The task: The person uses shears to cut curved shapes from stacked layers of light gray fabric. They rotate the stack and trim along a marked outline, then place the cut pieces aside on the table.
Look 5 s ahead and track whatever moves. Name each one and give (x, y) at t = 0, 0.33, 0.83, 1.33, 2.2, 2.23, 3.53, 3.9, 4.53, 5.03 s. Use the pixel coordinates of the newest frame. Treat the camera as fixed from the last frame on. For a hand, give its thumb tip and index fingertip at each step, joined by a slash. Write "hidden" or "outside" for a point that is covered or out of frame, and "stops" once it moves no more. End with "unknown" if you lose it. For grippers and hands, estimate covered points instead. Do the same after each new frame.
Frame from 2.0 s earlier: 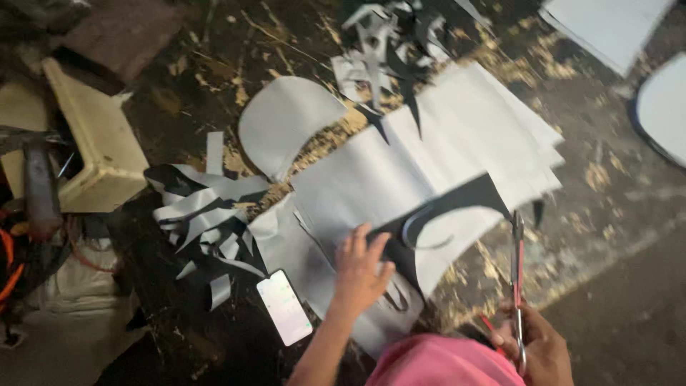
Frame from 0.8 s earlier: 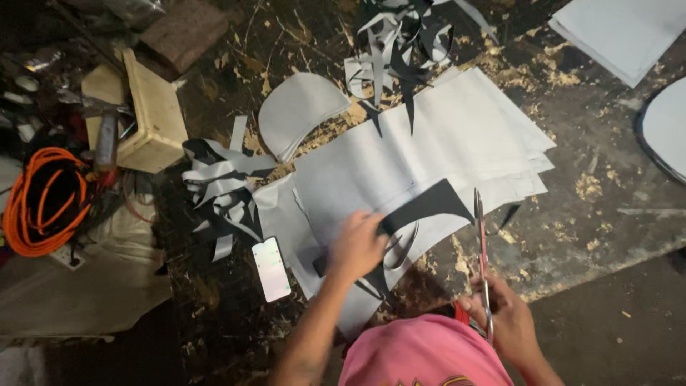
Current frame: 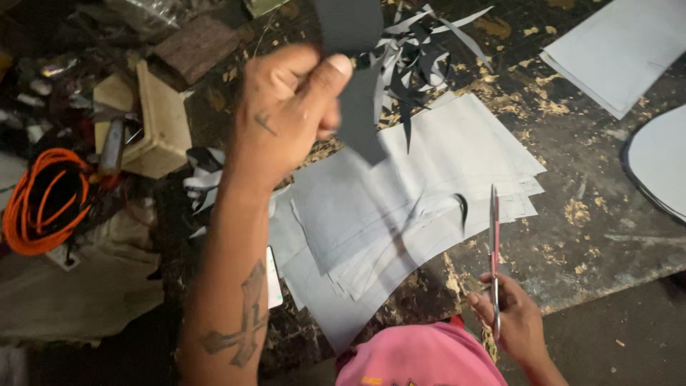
metal shears: (494, 266) (482, 272) (463, 285) (455, 300) (447, 282) (447, 282) (452, 275) stops
long gray and black fabric piece: (356, 70) (375, 215) (390, 209) (410, 196) (408, 204) (408, 204) (418, 228) (415, 228) (423, 232) (424, 233)
left hand: (342, 81)/(335, 112) (358, 231)/(377, 215) (391, 266)/(382, 220) (412, 221)/(389, 145) (413, 241)/(392, 161) (413, 240)/(392, 161) (420, 248)/(405, 170) (415, 226)/(408, 172) (419, 251)/(406, 170) (418, 252)/(406, 176)
right hand: (473, 299)/(483, 283) (462, 307)/(471, 291) (451, 324)/(454, 309) (463, 370)/(440, 308) (441, 355)/(437, 294) (441, 355)/(437, 294) (429, 341)/(440, 295) (429, 338)/(440, 300) (427, 333)/(439, 290) (424, 330)/(441, 298)

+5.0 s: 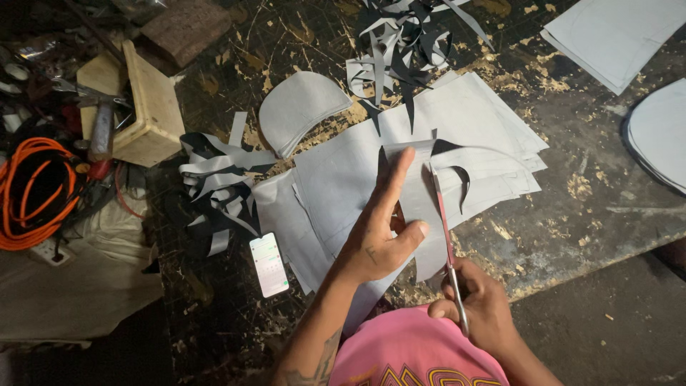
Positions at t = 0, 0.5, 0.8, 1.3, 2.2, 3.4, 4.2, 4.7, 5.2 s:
long gray and black fabric piece: (423, 209) (427, 214) (419, 206) (427, 195) (427, 188) (428, 197) (424, 193) (422, 191) (430, 201)
left hand: (417, 228)/(403, 153) (427, 236)/(417, 165) (407, 199)/(396, 138) (415, 223)/(406, 147) (410, 222)/(406, 143) (416, 227)/(408, 146) (413, 220)/(413, 136) (411, 220)/(410, 138) (425, 245)/(423, 169)
right hand: (423, 311)/(438, 279) (426, 306)/(436, 274) (428, 324)/(435, 288) (439, 326)/(431, 264) (437, 330)/(430, 271) (421, 318)/(430, 270) (424, 322)/(433, 270) (418, 311)/(431, 273) (422, 311)/(426, 266)

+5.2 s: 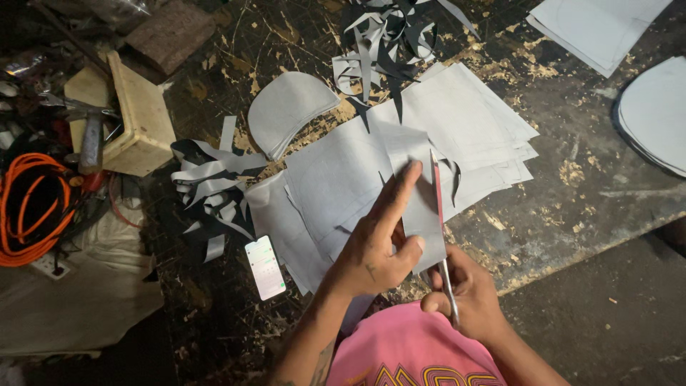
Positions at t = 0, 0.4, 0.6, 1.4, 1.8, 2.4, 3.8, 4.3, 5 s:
metal shears: (442, 238) (443, 237) (440, 237) (434, 253) (431, 250) (438, 247) (479, 244) (483, 249) (487, 263)
long gray and black fabric piece: (420, 193) (420, 194) (418, 194) (406, 177) (403, 178) (421, 193) (40, 145) (45, 137) (221, 156)
triangular fabric offcut: hidden hidden hidden hidden hidden hidden (387, 220) (387, 220) (412, 213)
left hand: (417, 237)/(411, 160) (418, 244)/(414, 170) (416, 245)/(410, 173) (396, 216)/(391, 137) (393, 217)/(393, 137) (420, 220)/(404, 166) outside (28, 144)/(6, 115) (420, 238)/(420, 213)
right hand: (420, 303)/(424, 257) (415, 296)/(425, 254) (418, 297)/(425, 256) (427, 324)/(422, 266) (415, 318)/(420, 273) (424, 317)/(422, 260) (458, 279)/(464, 263) (461, 283)/(469, 268) (462, 297)/(474, 283)

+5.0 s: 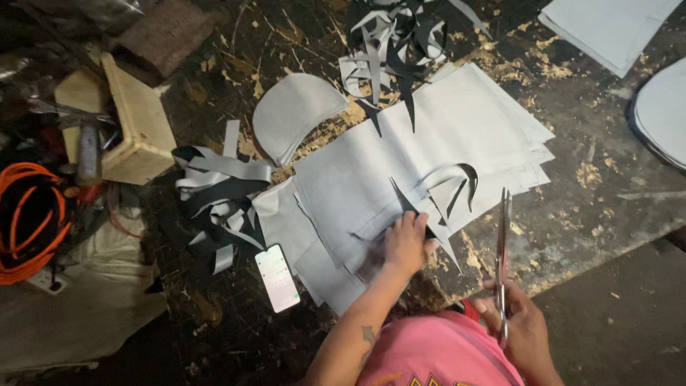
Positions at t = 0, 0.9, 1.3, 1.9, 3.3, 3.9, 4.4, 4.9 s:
metal shears: (502, 268) (485, 235) (498, 215) (452, 278) (438, 273) (436, 269) (435, 263) (473, 261)
triangular fabric offcut: (423, 220) (439, 270) (439, 268) (397, 206) (406, 222) (400, 228) (398, 227) hidden
left hand: (429, 243)/(428, 216) (430, 282)/(420, 231) (427, 282)/(405, 237) (390, 227)/(374, 159) (398, 241)/(392, 170) (400, 241)/(390, 173) (402, 249)/(390, 183) (333, 258)/(320, 217)
right hand: (477, 305)/(487, 288) (452, 275)/(457, 258) (455, 258)/(462, 238) (459, 346)/(434, 283) (441, 351)/(426, 284) (425, 336)/(429, 295) (425, 330)/(432, 297) (456, 302)/(462, 282)

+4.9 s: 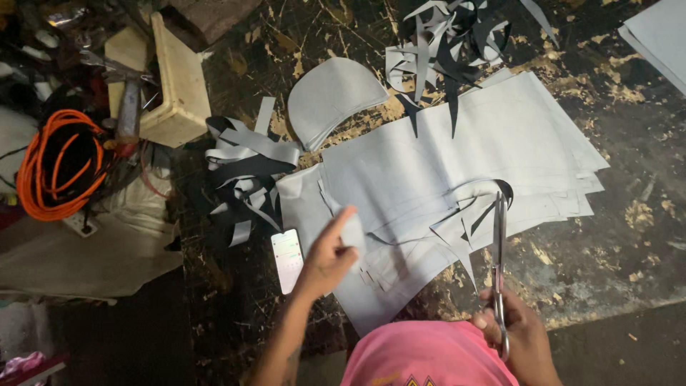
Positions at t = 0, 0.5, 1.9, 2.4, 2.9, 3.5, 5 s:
metal shears: (498, 279) (512, 287) (548, 288) (550, 287) (549, 293) (561, 341) (567, 335)
thin curved fabric trimmings: (477, 204) (477, 204) (474, 254) (461, 227) (470, 79) hidden hidden
light gray fabric sheet: (450, 161) (450, 161) (450, 161) (450, 161) (450, 161) (457, 172) (444, 238)
left hand: (356, 251)/(349, 207) (348, 232)/(342, 197) (450, 264)/(473, 240) (453, 219)/(462, 219) (447, 216)/(443, 162) (419, 205)/(428, 182) (451, 280)/(446, 275)
right hand: (474, 317)/(482, 298) (486, 314)/(493, 302) (518, 306)/(524, 305) (521, 305)/(527, 304) (517, 308)/(524, 306) (531, 352)/(535, 350) (538, 352)/(545, 341)

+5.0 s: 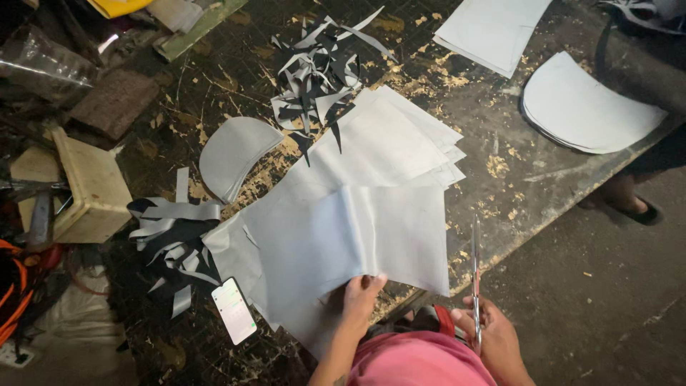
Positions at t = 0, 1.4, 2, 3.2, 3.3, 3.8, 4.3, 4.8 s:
metal shears: (476, 287) (409, 272) (488, 329) (508, 330) (488, 319) (404, 248) (404, 221) (400, 226)
light gray fabric sheet: (354, 241) (354, 244) (369, 309) (334, 184) (343, 176) (305, 169) (330, 200) (317, 172)
left hand: (379, 278)/(374, 276) (393, 293)/(400, 282) (382, 329)/(382, 321) (362, 234)/(367, 203) (371, 231)/(371, 203) (325, 209)/(360, 212) (352, 201)/(357, 199) (337, 198)/(350, 191)
right hand: (457, 311)/(465, 301) (412, 320)/(397, 276) (481, 369)/(472, 332) (502, 380)/(495, 334) (489, 375)/(475, 317) (416, 297)/(402, 253) (416, 266)/(402, 236) (411, 275)/(398, 239)

